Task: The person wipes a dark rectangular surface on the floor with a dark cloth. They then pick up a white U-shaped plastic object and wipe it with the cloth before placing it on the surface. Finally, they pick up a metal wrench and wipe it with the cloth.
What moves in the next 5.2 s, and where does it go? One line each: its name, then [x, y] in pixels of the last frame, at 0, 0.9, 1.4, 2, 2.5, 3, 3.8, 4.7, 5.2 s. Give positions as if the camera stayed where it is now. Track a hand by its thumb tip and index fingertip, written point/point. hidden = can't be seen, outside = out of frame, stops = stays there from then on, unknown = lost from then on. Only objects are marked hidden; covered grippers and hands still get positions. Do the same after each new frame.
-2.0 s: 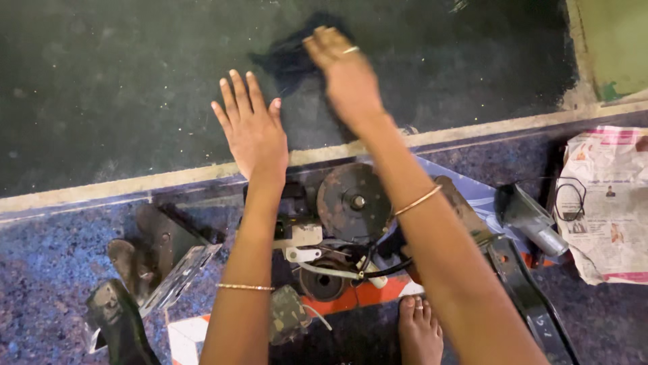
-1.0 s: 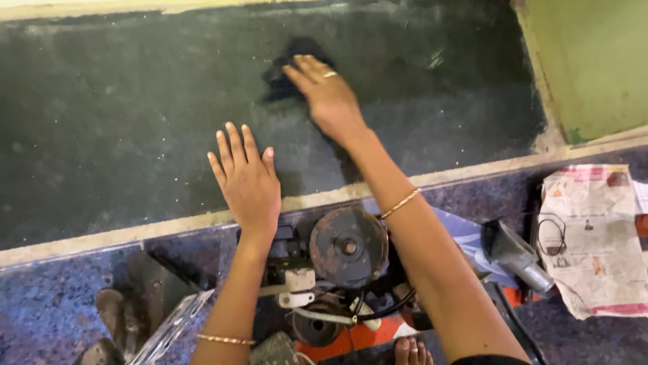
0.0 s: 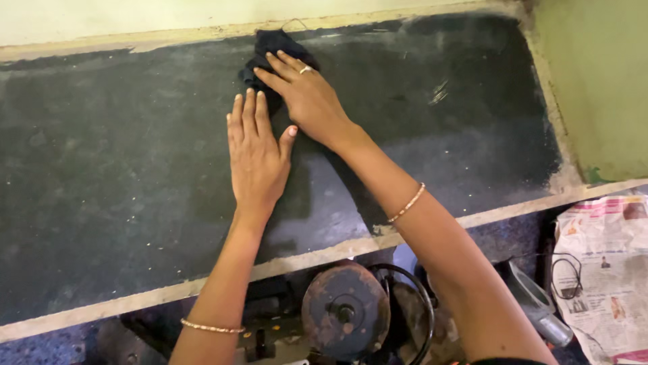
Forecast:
dark cloth: [273, 59] [361, 54] [488, 17] [537, 143] [437, 171] [457, 140] [536, 92] [465, 58] [468, 50]
left hand: [295, 126]/[260, 94] [290, 130]/[258, 99] [290, 130]/[258, 101] [290, 128]/[259, 101] [289, 131]/[258, 102] [362, 124]/[333, 88] [378, 126]/[351, 97] stops
right hand: [288, 92]/[261, 67] [375, 83]/[350, 64] [488, 39]/[489, 11] [560, 178]/[539, 138] [444, 203]/[436, 178] [507, 125]/[494, 111] [525, 130]/[524, 89] [465, 105]/[455, 65] [476, 89]/[461, 54]

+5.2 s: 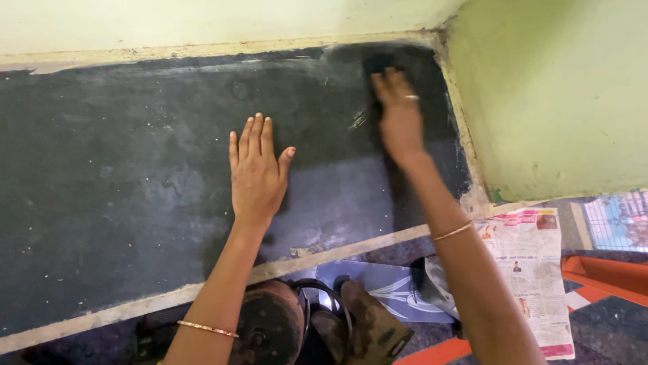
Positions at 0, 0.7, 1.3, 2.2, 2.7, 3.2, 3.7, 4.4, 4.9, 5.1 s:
dark cloth: [384, 71] [316, 77] [328, 84] [305, 82] [424, 63] [256, 80] [427, 51] [354, 48] [341, 48] [277, 77]
right hand: [395, 108]/[378, 75] [334, 112]/[311, 87] [325, 119]/[305, 96] [310, 122]/[289, 97] [414, 90]/[412, 64] [278, 118]/[248, 96] [427, 84]/[421, 52] [373, 81]/[353, 52] [348, 94]/[328, 66] [302, 117]/[268, 98]

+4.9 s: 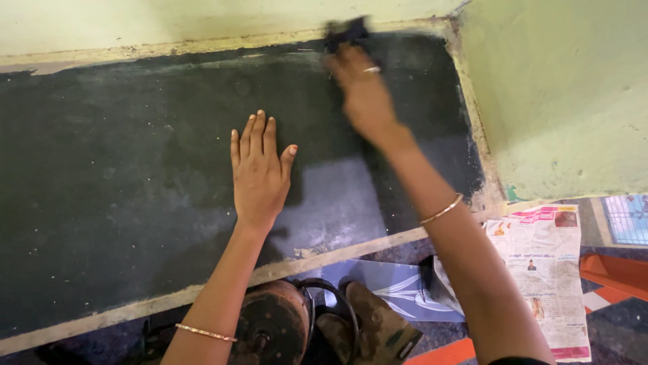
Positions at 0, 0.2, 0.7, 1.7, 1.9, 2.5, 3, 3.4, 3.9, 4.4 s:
dark cloth: [346, 39] [280, 71] [443, 33] [454, 92] [470, 138] [357, 207] [398, 168] [315, 221] [445, 125] [337, 211]
right hand: [354, 86]/[333, 58] [306, 112]/[270, 93] [418, 60]/[432, 32] [443, 124]/[444, 95] [461, 174]/[464, 143] [362, 252]/[340, 222] [448, 170]/[446, 141] [332, 253]/[300, 236] [448, 156]/[435, 118] [356, 240]/[325, 222]

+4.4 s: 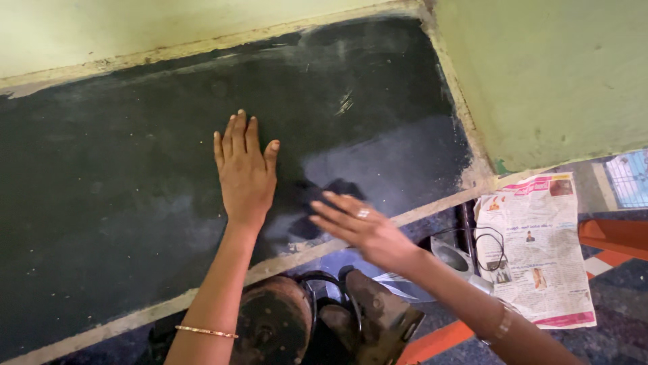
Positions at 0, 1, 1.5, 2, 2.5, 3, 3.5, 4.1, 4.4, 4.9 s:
dark cloth: [326, 203] [384, 152] [307, 59] [379, 67] [321, 26] [129, 66] [154, 64] [110, 92] [175, 127] [167, 93]
left hand: [275, 140]/[252, 118] [271, 140]/[250, 118] [273, 140]/[250, 119] [274, 140]/[251, 118] [255, 123]/[240, 107] outside outside outside outside outside
right hand: [348, 229]/[315, 214] [418, 189]/[376, 158] [327, 102]/[292, 72] [406, 114]/[382, 80] [291, 57]/[300, 25] [99, 103]/[81, 69] [188, 56]/[172, 29] [136, 123]/[99, 96] [215, 146]/[178, 123] [177, 115]/[158, 89]

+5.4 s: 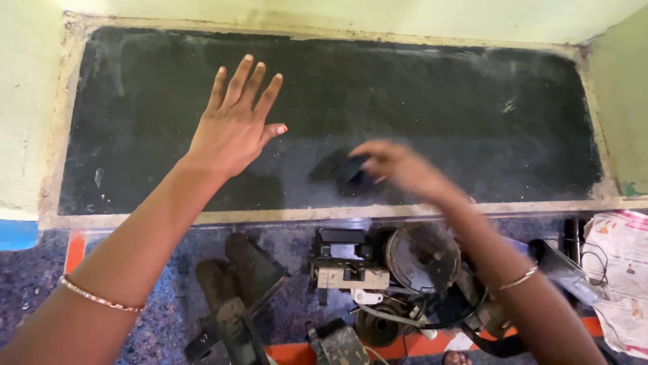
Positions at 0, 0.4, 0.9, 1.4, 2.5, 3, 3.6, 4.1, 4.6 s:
dark cloth: [354, 172] [420, 106] [361, 182] [367, 188] [475, 134] [392, 100] [481, 133] [349, 123] [363, 214]
left hand: [285, 130]/[276, 75] [287, 130]/[280, 72] [296, 137]/[292, 80] [303, 144]/[301, 88] [306, 215]/[316, 147] [293, 208]/[307, 175] [298, 213]/[309, 166] [298, 210]/[309, 169] [323, 174]/[317, 139]
right hand: [371, 163]/[356, 156] [420, 136]/[414, 109] [387, 187]/[378, 172] [376, 204]/[366, 192] [486, 154]/[481, 130] [382, 124]/[391, 102] [484, 148]/[482, 127] [354, 142]/[349, 125] [421, 204]/[418, 201]

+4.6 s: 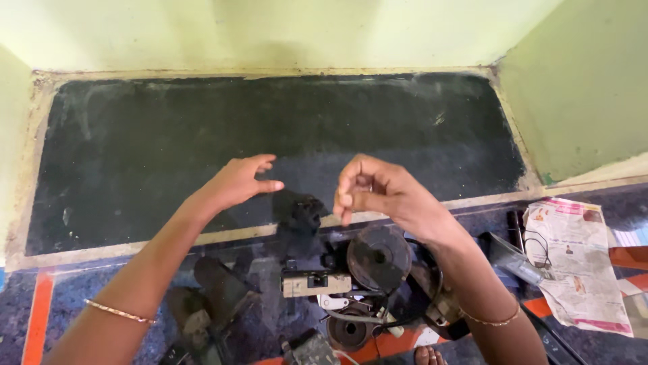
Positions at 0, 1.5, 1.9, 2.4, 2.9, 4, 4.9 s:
dark cloth: [302, 213] [352, 186] [370, 159] [426, 133] [364, 113] [367, 85] [502, 146]
left hand: [278, 191]/[270, 162] [292, 208]/[294, 195] [289, 198]/[297, 172] [282, 201]/[295, 176] [282, 199]/[294, 178] [273, 203]/[294, 171] [275, 194]/[287, 161]
right hand: [347, 198]/[346, 197] [381, 186]/[373, 182] [381, 178]/[366, 152] [418, 149]/[423, 129] [371, 135]/[363, 113] [384, 93]/[368, 74] [509, 145]/[518, 135]

